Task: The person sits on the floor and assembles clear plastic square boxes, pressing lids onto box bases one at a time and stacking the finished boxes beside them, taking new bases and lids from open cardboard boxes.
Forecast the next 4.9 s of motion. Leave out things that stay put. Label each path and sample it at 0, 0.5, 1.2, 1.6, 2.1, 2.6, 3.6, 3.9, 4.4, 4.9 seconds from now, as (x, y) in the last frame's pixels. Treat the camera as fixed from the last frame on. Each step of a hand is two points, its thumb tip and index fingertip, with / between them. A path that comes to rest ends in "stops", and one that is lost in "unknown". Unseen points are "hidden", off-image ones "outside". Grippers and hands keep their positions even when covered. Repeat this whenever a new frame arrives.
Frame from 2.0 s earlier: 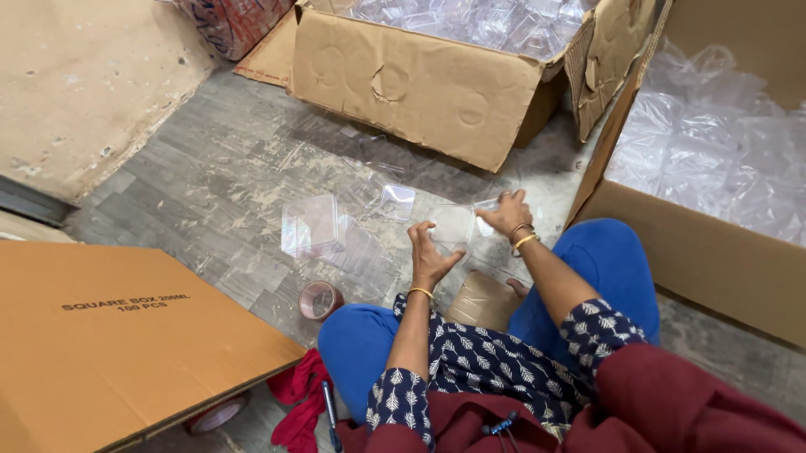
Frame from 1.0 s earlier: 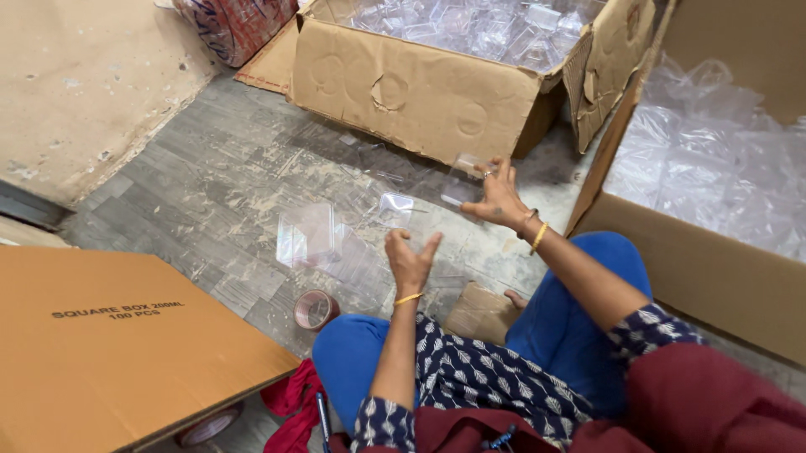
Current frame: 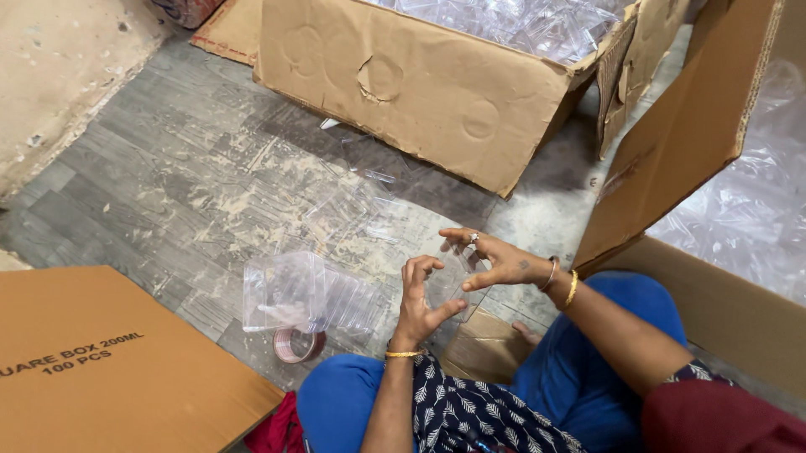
clear plastic box base: (458, 267) (468, 273) (455, 270) (437, 269) (439, 278) (457, 278) (447, 270) (453, 264) (435, 267) (441, 278)
left hand: (465, 304)/(439, 265) (473, 316)/(450, 270) (465, 293)/(442, 260) (451, 280)/(414, 257) (456, 294)/(420, 264) (470, 306)/(436, 271) (457, 288)/(426, 265) (464, 288)/(434, 261) (448, 278)/(418, 257) (440, 300)/(423, 269)
right hand: (465, 290)/(441, 232) (474, 296)/(452, 232) (455, 258)/(438, 238) (447, 250)/(437, 239) (442, 271)/(442, 254) (473, 237)/(463, 250) (457, 237)/(440, 244) (464, 223)/(456, 235) (427, 269)/(436, 232) (438, 297)/(429, 248)

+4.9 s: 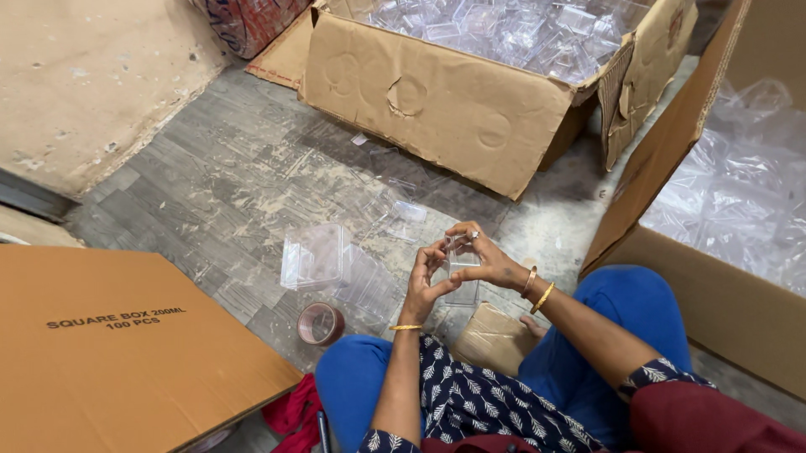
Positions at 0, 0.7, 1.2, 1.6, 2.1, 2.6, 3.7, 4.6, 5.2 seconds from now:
clear plastic box base: (458, 260) (463, 260) (477, 249) (461, 251) (467, 251) (441, 243) (454, 294) (466, 297) (466, 297)
clear plastic square lid: (447, 264) (451, 264) (471, 256) (455, 257) (465, 261) (440, 253) (454, 291) (461, 292) (466, 294)
left hand: (456, 281)/(442, 253) (458, 286)/(446, 250) (482, 274)/(455, 242) (470, 271)/(443, 241) (485, 287)/(458, 257) (461, 281)/(429, 254) (476, 304)/(468, 269) (471, 280)/(452, 249) (439, 275)/(416, 264)
right hand: (454, 277)/(448, 233) (458, 279)/(452, 234) (485, 222)/(468, 226) (455, 257)/(461, 225) (497, 228)/(485, 235) (478, 238)/(472, 237) (468, 243)/(482, 240) (466, 247)/(481, 225) (465, 248)/(493, 215)

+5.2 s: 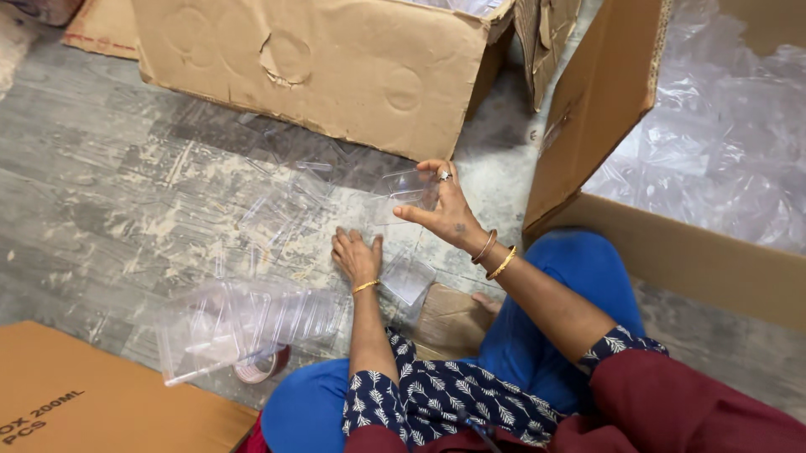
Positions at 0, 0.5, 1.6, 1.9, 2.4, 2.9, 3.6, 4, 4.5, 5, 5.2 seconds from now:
clear plastic box base: (409, 193) (406, 196) (409, 201) (408, 194) (387, 223) (395, 226) (398, 236) (401, 235) (394, 238) (402, 241) (403, 244)
clear plastic square lid: (363, 237) (371, 235) (378, 230) (355, 214) (366, 237) (379, 239) (385, 244) (394, 241) (390, 245) (398, 248) (399, 251)
left hand: (381, 235)/(354, 229) (400, 240)/(385, 223) (398, 236)/(370, 222) (355, 215)/(337, 195) (380, 254)/(362, 213) (394, 259)/(370, 217) (399, 260)/(376, 221) (414, 248)/(385, 215) (408, 243)/(369, 223) (417, 250)/(382, 226) (417, 252)/(384, 227)
right hand: (397, 212)/(421, 168) (393, 215)/(413, 171) (399, 211)/(417, 173) (396, 212)/(404, 164) (386, 236)/(370, 189) (392, 241)/(376, 191) (394, 244)/(377, 199) (403, 213)/(392, 193) (390, 242)/(388, 197) (414, 201)/(398, 198) (411, 202)/(403, 196)

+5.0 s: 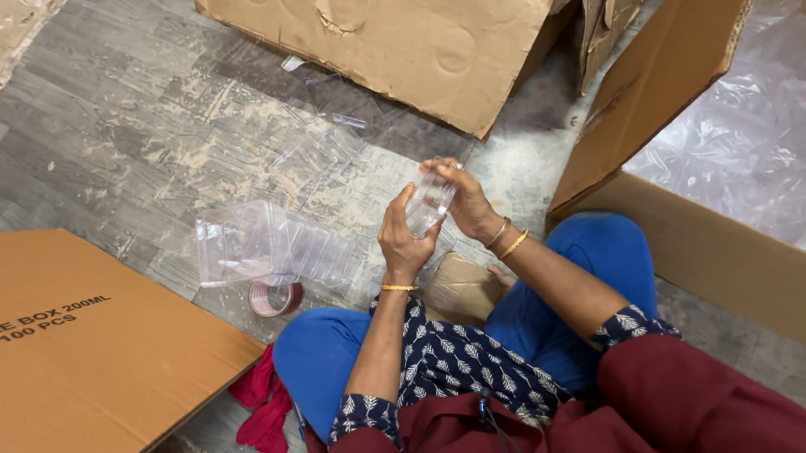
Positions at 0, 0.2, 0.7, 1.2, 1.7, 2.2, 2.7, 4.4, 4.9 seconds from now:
clear plastic box base: (429, 201) (431, 205) (431, 239) (437, 231) (431, 244) stops
clear plastic square lid: (423, 209) (426, 213) (430, 236) (437, 228) (431, 241) stops
clear plastic square lid: hidden hidden hidden hidden (337, 166) (352, 177) (369, 195) (407, 237) (405, 233)
left hand: (440, 217)/(410, 186) (439, 219)/(412, 188) (426, 242)/(420, 209) (452, 240)/(426, 212) (373, 186)/(345, 163) (373, 181)/(364, 176) (379, 205)/(347, 184) (426, 244)/(395, 221) (428, 237)/(396, 216)
right hand: (444, 167)/(428, 163) (441, 169)/(434, 162) (451, 147)/(449, 150) (451, 143)/(447, 146) (443, 148)/(440, 147) (433, 156)/(432, 151) (401, 190)/(399, 198) unknown

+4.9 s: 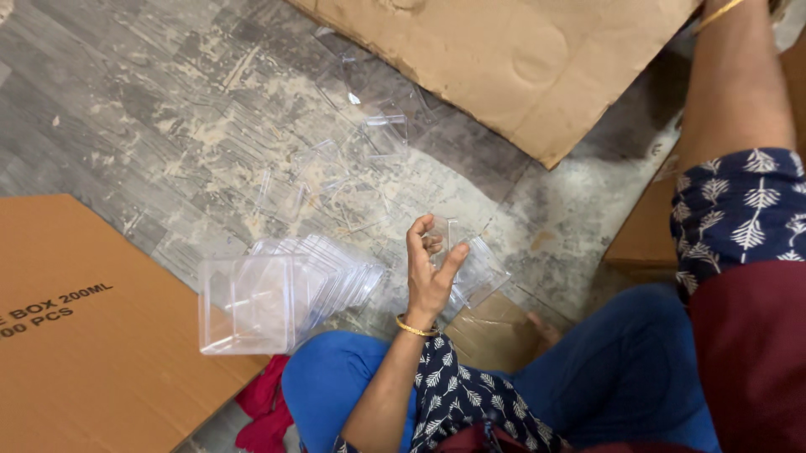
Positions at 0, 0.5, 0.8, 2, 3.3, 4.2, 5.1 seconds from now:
clear plastic square lid: (438, 240) (441, 203) (428, 214) (396, 234) (435, 250) (441, 254) (436, 236)
clear plastic box base: hidden hidden (545, 29) (444, 214) (458, 229) (460, 239) (447, 224)
left hand: (463, 249)/(429, 217) (459, 213)/(429, 183) (450, 231)/(415, 186) (418, 247)/(383, 211) (457, 271)/(434, 227) (459, 278)/(437, 229) (455, 241)/(421, 215)

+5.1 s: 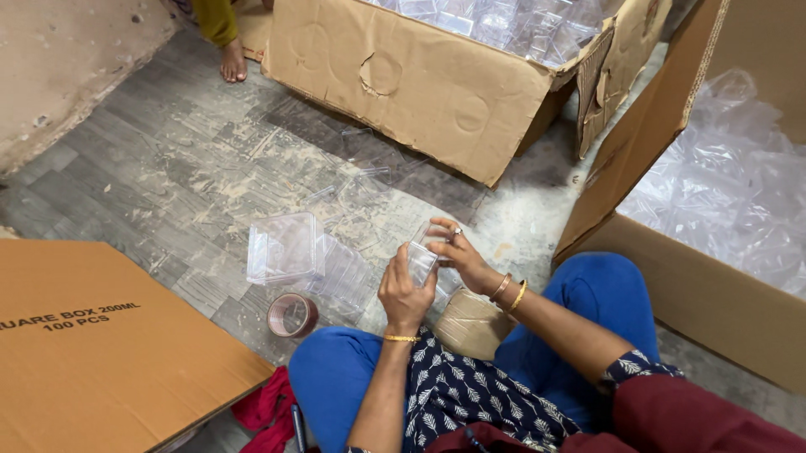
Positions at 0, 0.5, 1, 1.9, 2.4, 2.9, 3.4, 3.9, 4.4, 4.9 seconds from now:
clear plastic square lid: (419, 262) (430, 263) (428, 268) (430, 269) (435, 268) stops
clear plastic box base: (428, 252) (436, 255) (435, 260) (437, 262) (443, 262) (444, 268) (442, 270) stops
left hand: (436, 266)/(406, 243) (446, 273)/(415, 245) (445, 275)/(417, 245) (443, 279)/(417, 248) (440, 284)/(430, 248) (422, 270)/(404, 258) (419, 259)/(434, 257) (417, 251)/(427, 250) (405, 235)/(386, 229) (374, 240)/(343, 234)
right hand: (434, 248)/(430, 229) (446, 232)/(424, 239) (440, 249)/(429, 242) (442, 261)/(429, 242) (458, 282)/(438, 238) (475, 286)/(440, 239) (440, 254)/(449, 251) (439, 250)/(443, 250) (450, 215)/(456, 212) (430, 238)/(436, 226)

